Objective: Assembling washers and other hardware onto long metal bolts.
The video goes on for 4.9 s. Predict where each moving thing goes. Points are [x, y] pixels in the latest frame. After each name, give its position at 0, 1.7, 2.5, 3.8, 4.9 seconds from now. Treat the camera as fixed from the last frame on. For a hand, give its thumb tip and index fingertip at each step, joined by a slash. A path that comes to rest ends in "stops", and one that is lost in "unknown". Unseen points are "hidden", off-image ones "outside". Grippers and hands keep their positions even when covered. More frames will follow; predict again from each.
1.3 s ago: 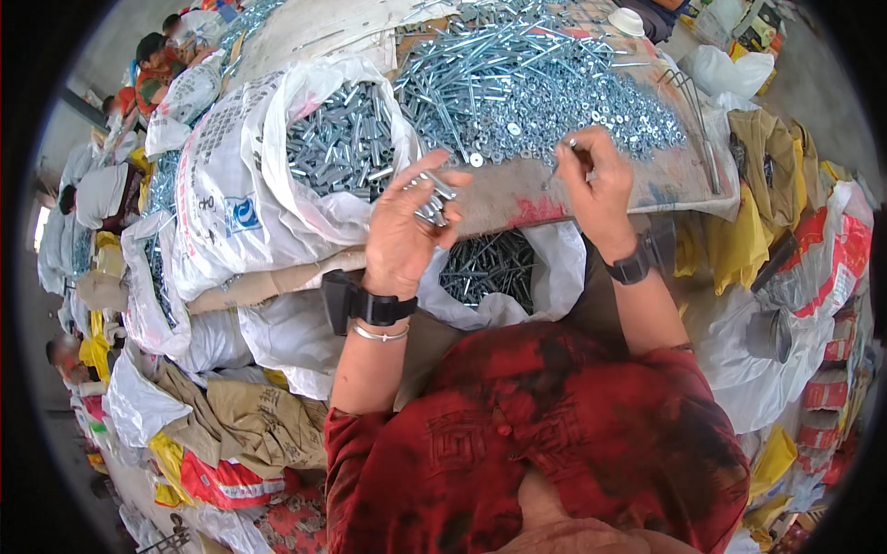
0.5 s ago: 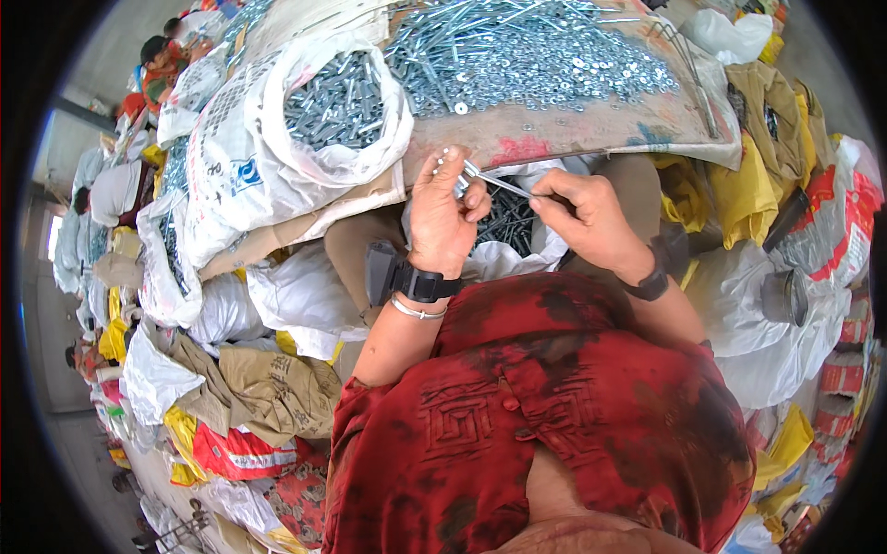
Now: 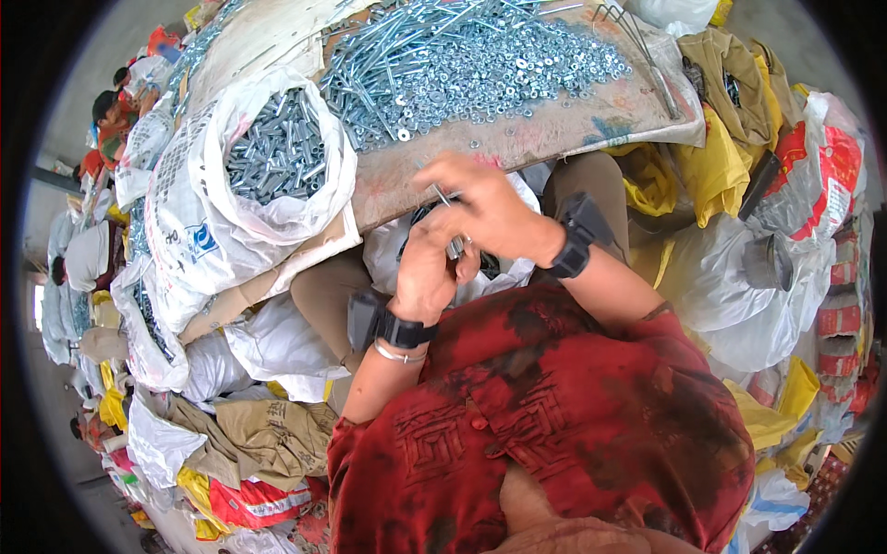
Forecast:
long metal bolt: [443, 198] [352, 138] [372, 143] [363, 177] [387, 174]
handful of metal sleeves: [456, 247] [385, 185] [392, 181] [387, 202] [406, 193]
left hand: [456, 215]/[462, 218] [402, 164]/[401, 165] [407, 171]/[406, 167] [400, 191]/[399, 192] [421, 184]/[420, 177]
right hand: [429, 207]/[435, 171] [720, 179]/[725, 175] [717, 158]/[712, 152] [675, 113]/[674, 113] [691, 128]/[691, 128]

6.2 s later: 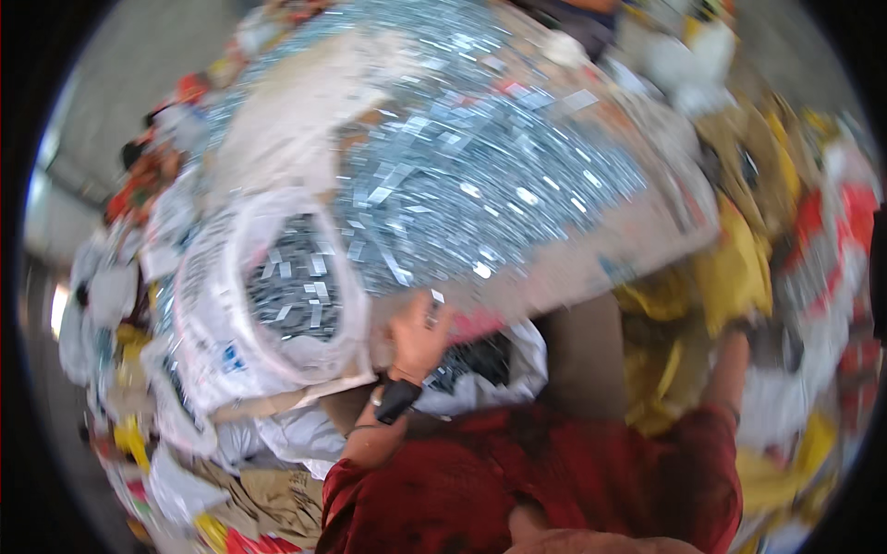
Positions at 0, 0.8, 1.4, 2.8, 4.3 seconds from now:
long metal bolt: hidden [436, 255] [433, 264] [398, 305] [403, 280]
handful of metal sleeves: [434, 310] [436, 301] [433, 304] [412, 331] [418, 315]
yellow woven sack: [735, 270] [719, 286] [719, 286] [735, 250] [730, 256]
left hand: [446, 306]/[432, 301] [450, 299]/[439, 290] [453, 299]/[442, 291] [426, 322]/[419, 319] [433, 306]/[427, 305]
right hand: [730, 274]/[733, 269] [615, 207]/[619, 197] [687, 189]/[697, 177] [709, 216]/[709, 215] [745, 255]/[742, 248]

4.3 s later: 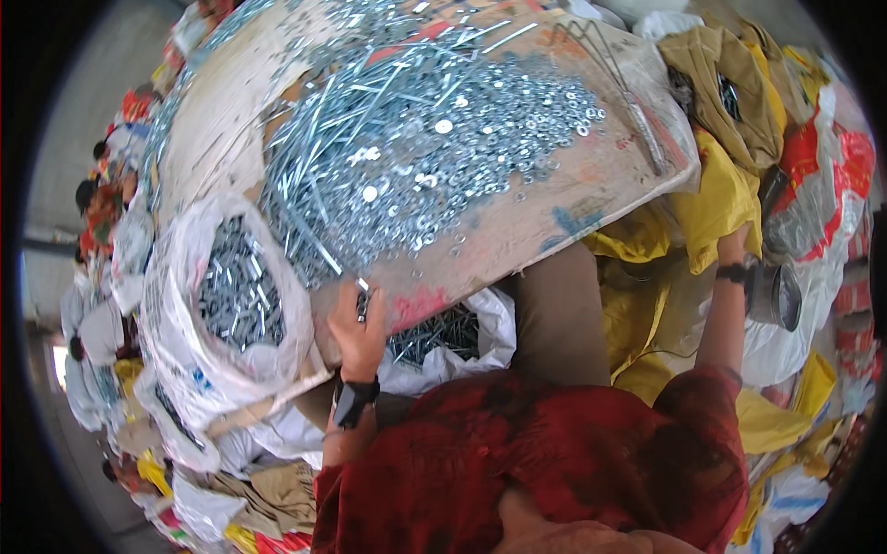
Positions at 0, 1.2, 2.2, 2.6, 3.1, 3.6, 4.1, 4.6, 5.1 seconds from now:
long metal bolt: [340, 269] [293, 266] [326, 251] [313, 254] [321, 252] [322, 256] [350, 253] [369, 252] [428, 285]
handful of metal sleeves: [362, 303] [340, 307] [344, 304] [336, 307] [344, 307] hidden hidden hidden hidden
left hand: [375, 291]/[370, 290] [335, 287]/[338, 284] [361, 299]/[357, 290] [353, 298]/[349, 293] [355, 299]/[351, 295] [354, 303]/[347, 298] [365, 302]/[352, 291] [373, 299]/[359, 284] [398, 316]/[390, 311]
right hand: [733, 197]/[729, 189] [380, 162]/[379, 135] [415, 248]/[415, 233] [425, 249]/[422, 238] [411, 245]/[410, 237] [407, 261]/[414, 246] [420, 255]/[426, 244] [426, 282]/[428, 269] [446, 271]/[451, 262]

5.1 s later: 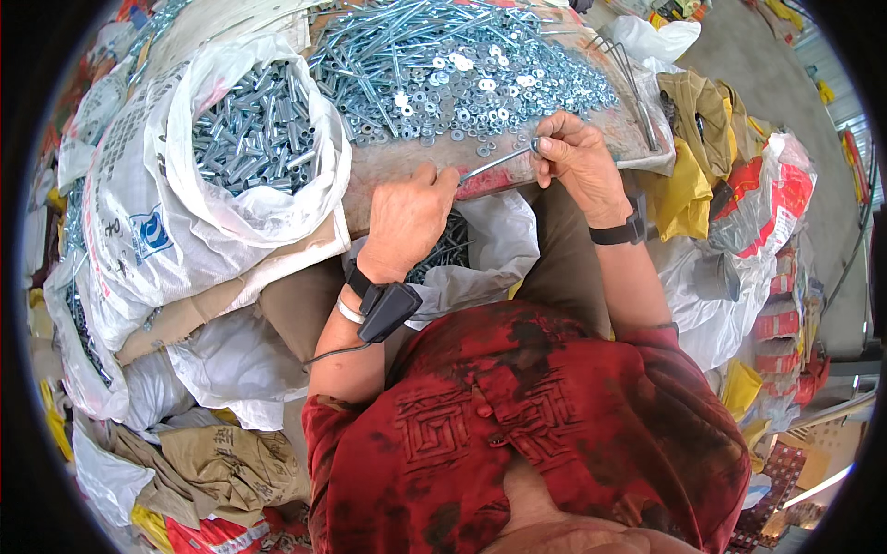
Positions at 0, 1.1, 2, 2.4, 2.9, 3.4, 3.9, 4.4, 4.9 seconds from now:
long metal bolt: [496, 163] [493, 154] [505, 160] [407, 128] [535, 188] [537, 197] hidden hidden hidden
long metal bolt: hidden hidden hidden hidden hidden hidden [558, 32] [558, 32] [549, 147]
handful of metal sleeves: hidden hidden hidden hidden hidden hidden [385, 180] [441, 198] [434, 201]
small metal nut: hidden [530, 118] [484, 182] [411, 160] [505, 219] hidden hidden hidden hidden
left hand: [448, 194]/[444, 185] [469, 207]/[463, 196] [470, 205]/[468, 186] [440, 193]/[433, 195] [511, 241]/[501, 231] [506, 245]/[494, 234] [392, 164]/[398, 148] [439, 180]/[452, 179] [421, 174]/[440, 179]
right hand: [542, 139]/[542, 136] [538, 119]/[542, 115] [483, 186]/[477, 178] [527, 185]/[475, 176] [543, 200]/[510, 182] [515, 200]/[528, 214] [500, 159]/[500, 157] [556, 63]/[567, 61] [624, 120]/[605, 125]

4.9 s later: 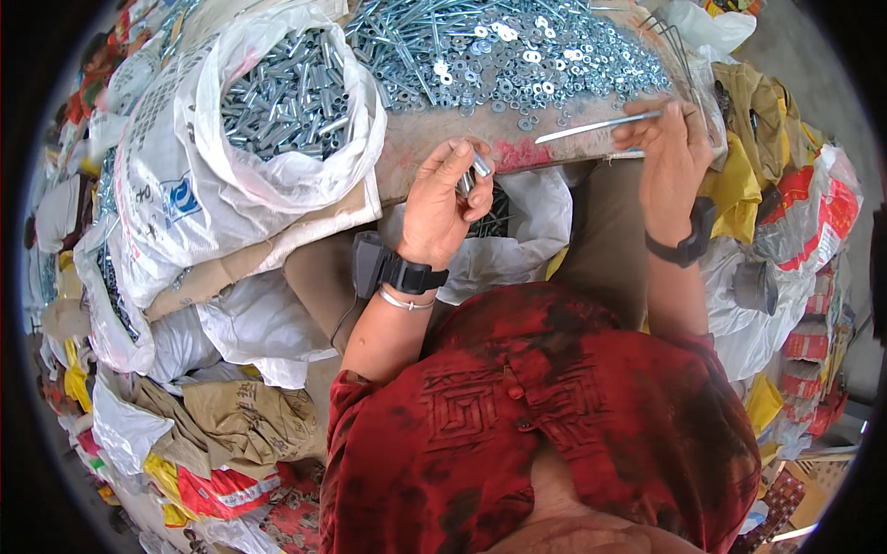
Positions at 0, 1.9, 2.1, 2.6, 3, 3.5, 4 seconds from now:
long metal bolt: [596, 126] [531, 160] [542, 172] [550, 181] [515, 142] [544, 162] [542, 163]
small metal washer: hidden hidden [579, 147] [586, 155] [508, 173] [522, 193] [521, 189]
left hand: [458, 144]/[479, 151] [508, 208]/[501, 193] [514, 215]/[502, 204] [519, 213]/[511, 200] [520, 200]/[517, 198] [515, 215]/[511, 208] [518, 212]/[513, 201]
right hand: [676, 106]/[657, 109] [561, 129]/[560, 130] [585, 146]/[580, 147] [595, 130]/[576, 137] [584, 94]/[598, 88] [574, 132]/[563, 120] [561, 141]/[572, 117]

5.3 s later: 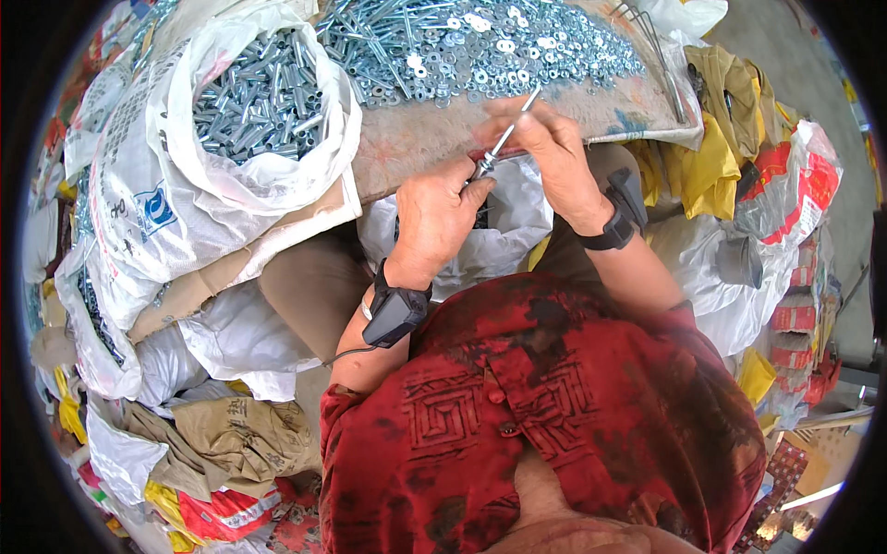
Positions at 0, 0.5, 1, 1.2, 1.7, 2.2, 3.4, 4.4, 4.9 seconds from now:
long metal bolt: [510, 129] [535, 166] [517, 193] [509, 192] hidden hidden hidden hidden hidden
handful of metal sleeves: hidden hidden [452, 206] [444, 202] [426, 177] [445, 187] [435, 177] [449, 173] [418, 159]
left hand: [489, 186]/[470, 184] [496, 199]/[487, 188] [491, 225]/[487, 215] [481, 220]/[478, 214] [442, 152]/[453, 147] [461, 164]/[474, 163] [444, 156]/[456, 148] [442, 143]/[458, 157] [399, 130]/[423, 130]
right hand: [514, 111]/[495, 128] [515, 169]/[519, 186] [509, 183]/[518, 201] [497, 190]/[507, 205] [505, 275]/[497, 275] [484, 269]/[467, 256] [529, 153]/[524, 141] [564, 17]/[572, 13] [488, 131]/[494, 122]

